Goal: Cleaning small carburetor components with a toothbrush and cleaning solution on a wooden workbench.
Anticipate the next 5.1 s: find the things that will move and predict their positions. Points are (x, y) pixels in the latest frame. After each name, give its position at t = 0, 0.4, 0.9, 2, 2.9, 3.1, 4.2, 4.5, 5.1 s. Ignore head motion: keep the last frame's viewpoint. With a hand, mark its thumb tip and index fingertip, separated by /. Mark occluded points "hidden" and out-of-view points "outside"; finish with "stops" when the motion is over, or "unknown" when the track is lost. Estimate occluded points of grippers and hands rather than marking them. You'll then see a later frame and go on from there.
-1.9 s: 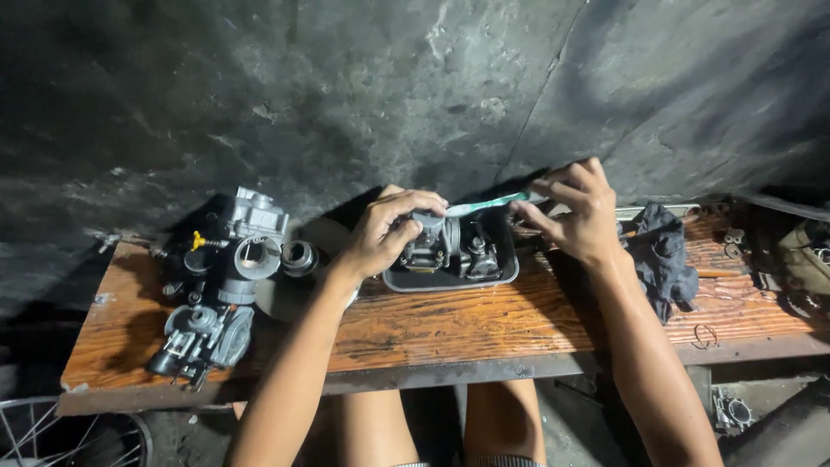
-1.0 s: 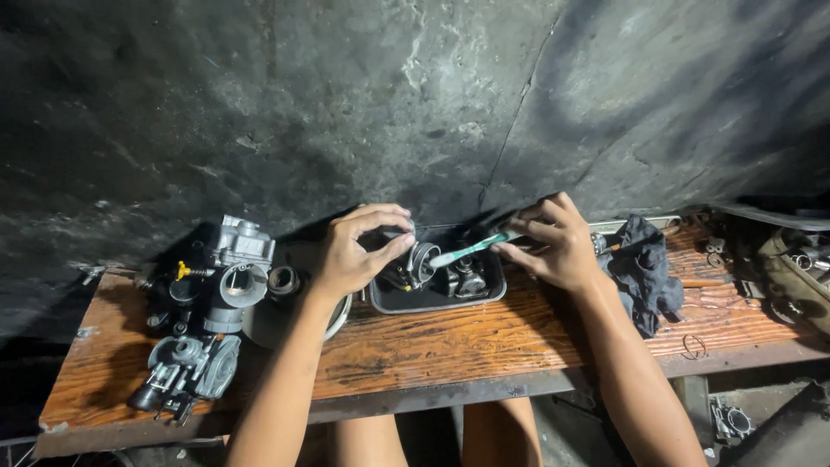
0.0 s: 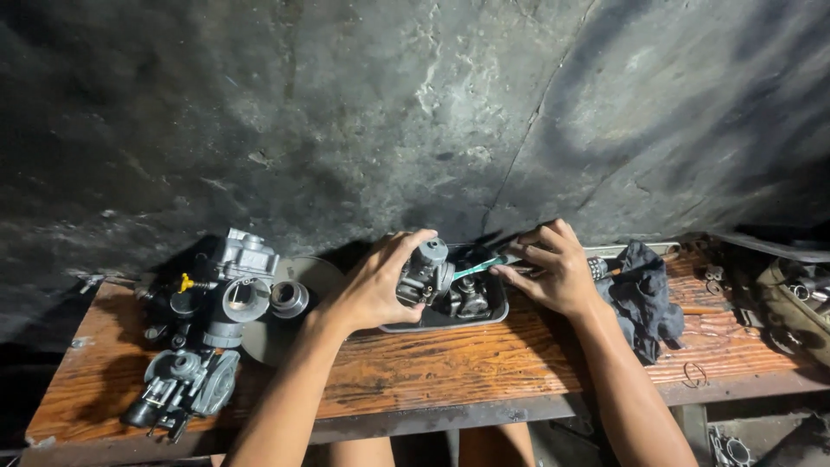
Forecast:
gray carburetor body with yellow floats: (423, 272) (413, 269) (413, 263) (403, 247) (414, 259) (413, 259) (414, 263) (419, 268) (415, 271)
green and white toothbrush: (485, 265) (479, 264) (482, 262) (493, 240) (487, 256) (492, 250) (490, 252) (502, 240) (494, 242)
left hand: (420, 313)/(436, 233) (414, 305)/(426, 228) (415, 298)/(418, 221) (426, 273)/(382, 204) (437, 291)/(407, 234) (435, 287)/(395, 242) (433, 288)/(411, 245) (431, 298)/(403, 251) (437, 302)/(424, 239)
right hand: (498, 267)/(507, 252) (496, 266)/(505, 251) (500, 261)/(512, 247) (510, 243)/(524, 235) (498, 260)/(511, 250) (507, 254)/(520, 243) (510, 253)/(520, 244) (522, 245)/(534, 232) (508, 246)/(525, 235)

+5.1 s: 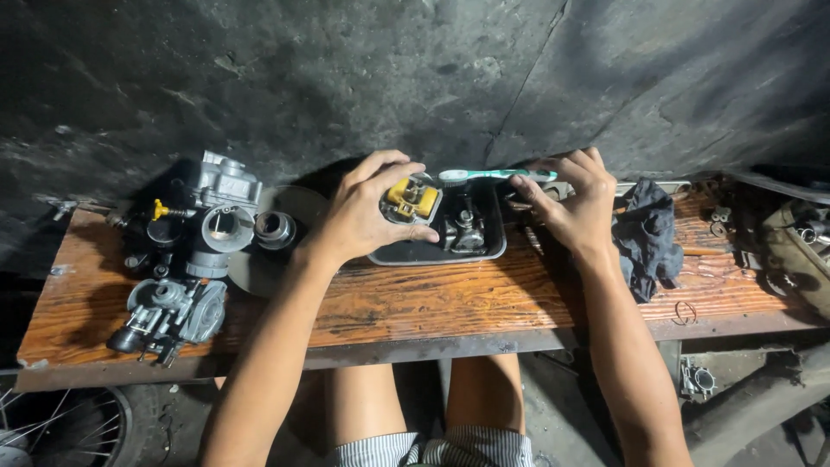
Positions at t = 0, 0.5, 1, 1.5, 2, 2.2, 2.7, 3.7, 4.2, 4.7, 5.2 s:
green and white toothbrush: (498, 174) (478, 179) (486, 170) (488, 182) (492, 180) (492, 180) (500, 183) (493, 185) (483, 194) (476, 213) (467, 206)
left hand: (434, 236)/(421, 168) (432, 232)/(419, 177) (405, 244)/(415, 164) (424, 242)/(418, 168) (428, 254)/(416, 179) (422, 247)/(414, 181) (426, 236)/(415, 180) (412, 234)/(407, 177) (414, 224)/(410, 153) (406, 240)/(419, 166) (413, 237)/(420, 167)
right hand: (513, 179)/(532, 167) (492, 184)/(505, 173) (505, 176)/(519, 166) (505, 185)/(520, 173) (513, 183)/(527, 171) (513, 184)/(528, 171) (522, 186)/(537, 174) (512, 188)/(527, 173) (501, 195)/(514, 180) (500, 209)/(510, 192) (491, 204)/(502, 187)

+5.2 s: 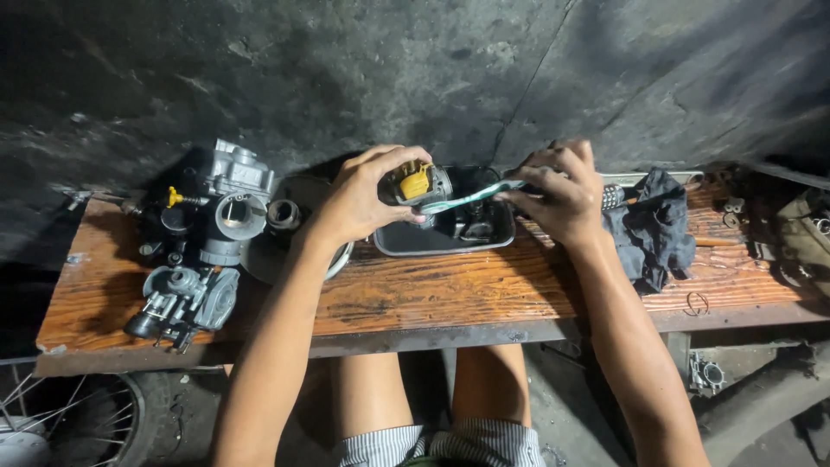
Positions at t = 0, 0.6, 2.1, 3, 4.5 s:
green and white toothbrush: (477, 195) (482, 192) (479, 185) (501, 183) (491, 193)
right hand: (502, 192)/(514, 175) (508, 188)/(524, 170) (504, 185)/(518, 169) (525, 178)/(541, 164) (513, 192)/(528, 175)

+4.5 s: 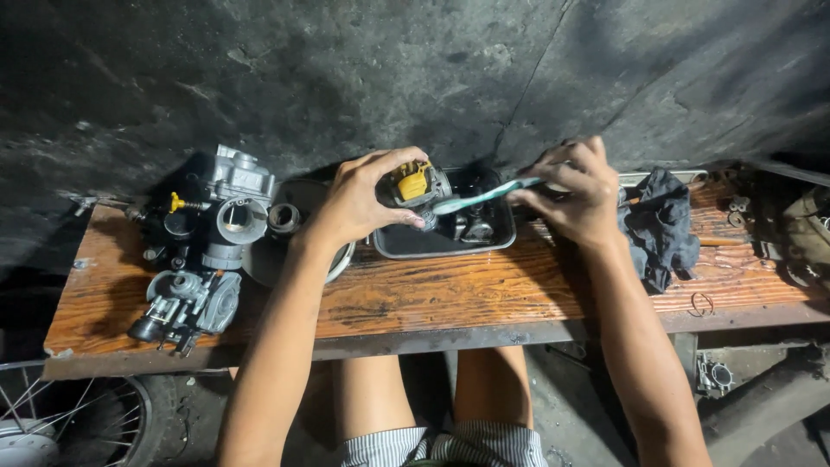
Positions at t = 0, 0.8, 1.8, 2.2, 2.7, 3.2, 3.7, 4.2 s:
green and white toothbrush: (490, 195) (481, 195) (491, 188) (467, 202) (509, 180) (473, 216) (472, 203) (473, 197)
left hand: (423, 227)/(427, 152) (421, 225)/(427, 153) (419, 234)/(427, 155) (424, 228)/(427, 155) (402, 231)/(428, 150) (402, 243)/(421, 153) (419, 238)/(426, 155) (431, 241)/(422, 158)
right hand: (512, 194)/(527, 176) (507, 191)/(521, 176) (515, 183)/(529, 168) (494, 202)/(504, 185) (530, 178)/(548, 165) (494, 210)/(501, 197) (499, 198)/(502, 182) (498, 195)/(501, 182)

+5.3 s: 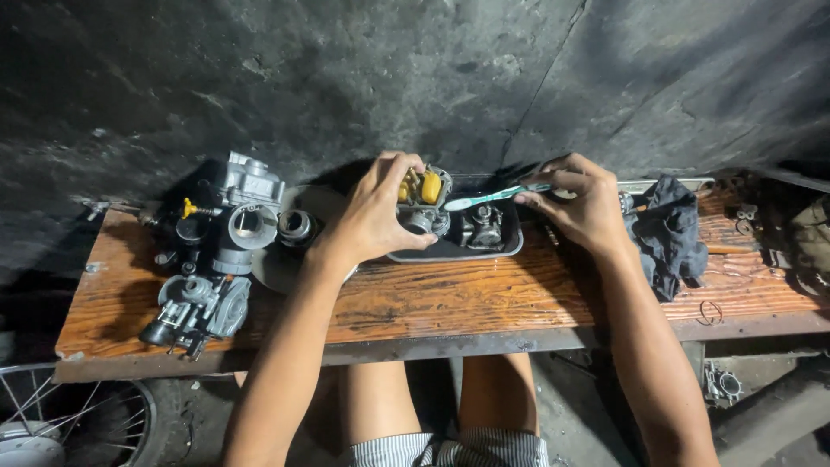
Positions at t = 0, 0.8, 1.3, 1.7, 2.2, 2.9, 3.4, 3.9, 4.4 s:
green and white toothbrush: (499, 195) (472, 219) (484, 208) (482, 218) (479, 207) (484, 207) (468, 210) (489, 202) (466, 206)
left hand: (428, 242)/(422, 168) (406, 240)/(430, 163) (405, 236)/(440, 167) (403, 234)/(440, 167) (402, 234)/(439, 168) (404, 234)/(441, 165) (410, 237)/(439, 163) (410, 246)/(435, 163) (416, 249)/(431, 164)
right hand: (516, 197)/(525, 181) (492, 215)/(498, 202) (508, 203)/(514, 192) (502, 210)/(510, 199) (506, 201)/(512, 191) (507, 202)/(516, 191) (494, 209)/(502, 194) (508, 202)/(515, 187) (488, 207)/(497, 192)

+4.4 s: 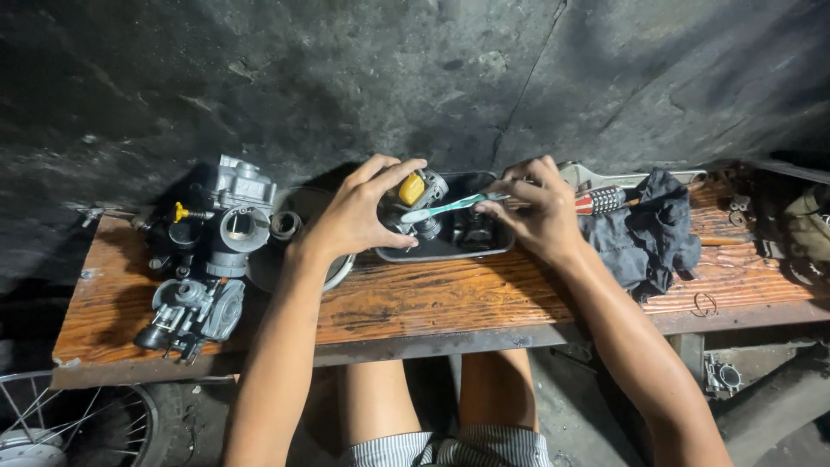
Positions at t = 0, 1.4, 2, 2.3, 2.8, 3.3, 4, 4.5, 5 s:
gray carburetor body with yellow floats: (414, 202) (429, 183) (423, 184) (427, 184) (430, 187) (423, 179) (424, 181) stops
green and white toothbrush: (458, 204) (509, 198) (507, 173) (507, 175) (489, 181) (496, 174) (509, 165) (496, 175) (502, 182)
left hand: (409, 247)/(421, 163) (441, 224)/(397, 164) (440, 224)/(390, 164) (440, 223)/(394, 170) (438, 217)/(410, 175) (441, 215)/(390, 156) (443, 220)/(409, 140) (446, 222)/(406, 146) (445, 218)/(405, 149)
right hand: (480, 204)/(489, 189) (534, 198)/(541, 182) (531, 176)/(543, 162) (529, 179)/(540, 165) (512, 185)/(523, 171) (516, 180)/(528, 165) (534, 170)/(546, 157) (524, 178)/(533, 168) (527, 182)/(539, 170)

